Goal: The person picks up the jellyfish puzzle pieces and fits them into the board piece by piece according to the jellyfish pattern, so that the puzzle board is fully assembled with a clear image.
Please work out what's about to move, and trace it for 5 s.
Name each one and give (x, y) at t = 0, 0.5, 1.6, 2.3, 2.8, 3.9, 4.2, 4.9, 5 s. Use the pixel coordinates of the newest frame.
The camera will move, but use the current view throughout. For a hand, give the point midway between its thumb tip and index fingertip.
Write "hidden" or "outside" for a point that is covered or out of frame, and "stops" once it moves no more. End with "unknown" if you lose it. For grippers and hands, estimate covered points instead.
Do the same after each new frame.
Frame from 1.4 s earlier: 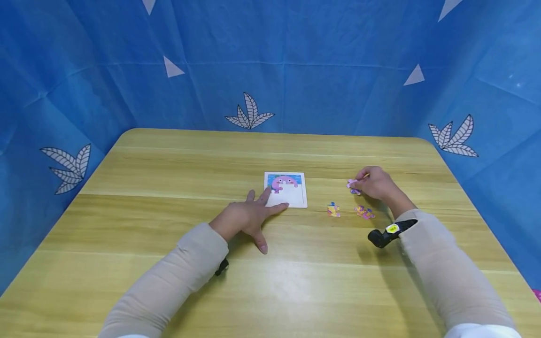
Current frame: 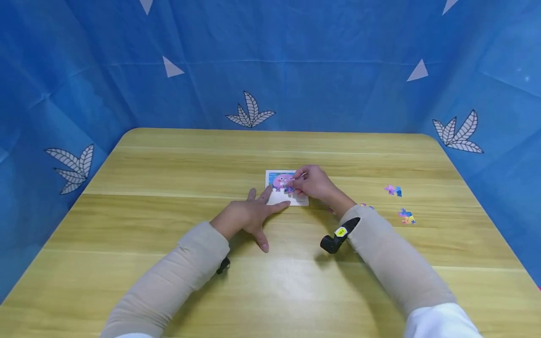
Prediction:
pink and blue puzzle piece: (394, 191) (394, 191) (394, 191) (394, 191) hidden (386, 189) (376, 185) (346, 183) (341, 183)
right hand: (293, 182) (289, 184) (292, 185) (317, 178) (372, 179) (384, 185) (376, 180) (348, 180) (344, 180)

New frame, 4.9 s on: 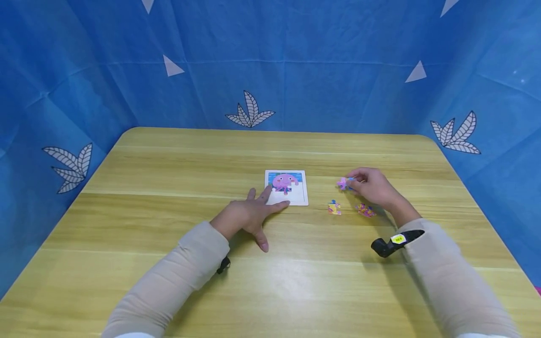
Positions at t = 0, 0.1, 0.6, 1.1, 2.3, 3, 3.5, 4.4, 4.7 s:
pink and blue puzzle piece: (346, 183) (341, 183) (318, 185) (302, 187) (295, 187) stops
right hand: (347, 180) (343, 180) (321, 182) (306, 181) (300, 183) (300, 184) (301, 186) (323, 195) (332, 205)

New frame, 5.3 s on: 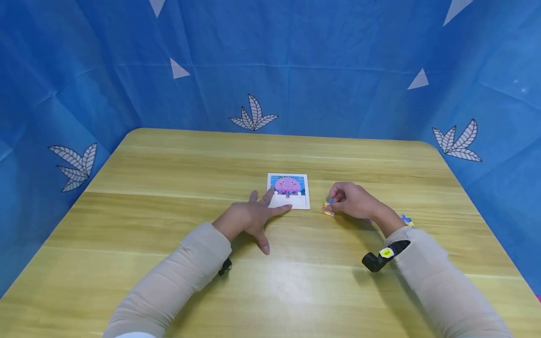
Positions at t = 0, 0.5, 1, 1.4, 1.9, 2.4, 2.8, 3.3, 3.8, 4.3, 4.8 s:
yellow puzzle piece with blue tab: (329, 207) (314, 198) (291, 196) (280, 197) (277, 198) stops
right hand: (330, 204) (319, 193) (297, 189) (283, 191) (280, 193) (279, 195) (277, 198) (278, 197) (278, 197) (283, 200) (279, 197)

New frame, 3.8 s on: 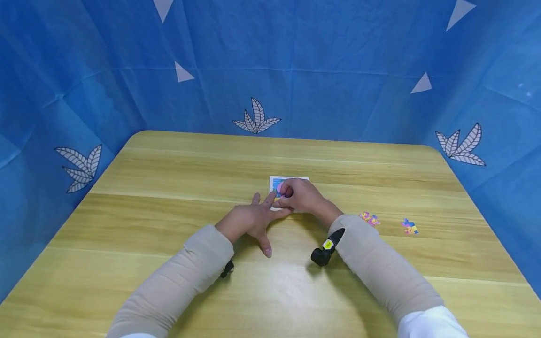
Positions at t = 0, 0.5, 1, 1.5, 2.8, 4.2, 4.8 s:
pink and yellow tentacle puzzle piece: (369, 219) (369, 219) (369, 219) (369, 219) (370, 219) (358, 209) (329, 201)
right hand: (281, 200) (285, 202) (281, 199) (283, 203) (364, 213) (353, 206) (328, 198)

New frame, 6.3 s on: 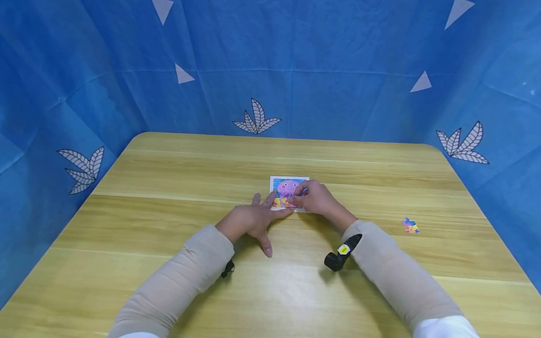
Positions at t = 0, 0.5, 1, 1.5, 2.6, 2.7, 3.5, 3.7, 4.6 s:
blue, yellow and pink corner puzzle piece: (411, 225) (411, 225) (411, 225) (411, 225) (411, 225) (411, 225) (411, 225) (405, 223) (371, 204)
right hand: (295, 199) (297, 200) (298, 201) (302, 201) (360, 197) (369, 199) (410, 226) (406, 225) (371, 200)

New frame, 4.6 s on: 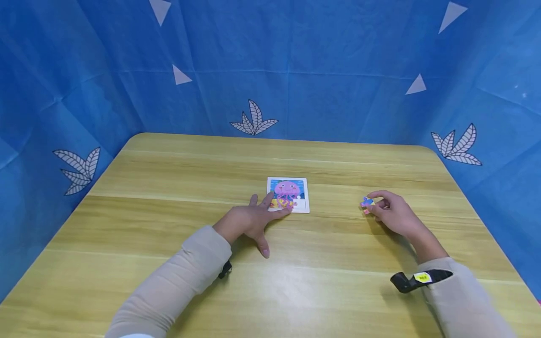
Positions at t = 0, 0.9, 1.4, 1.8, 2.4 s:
blue, yellow and pink corner puzzle piece: (368, 205) (305, 201) (300, 202) stops
right hand: (367, 201) (308, 199) (301, 200) stops

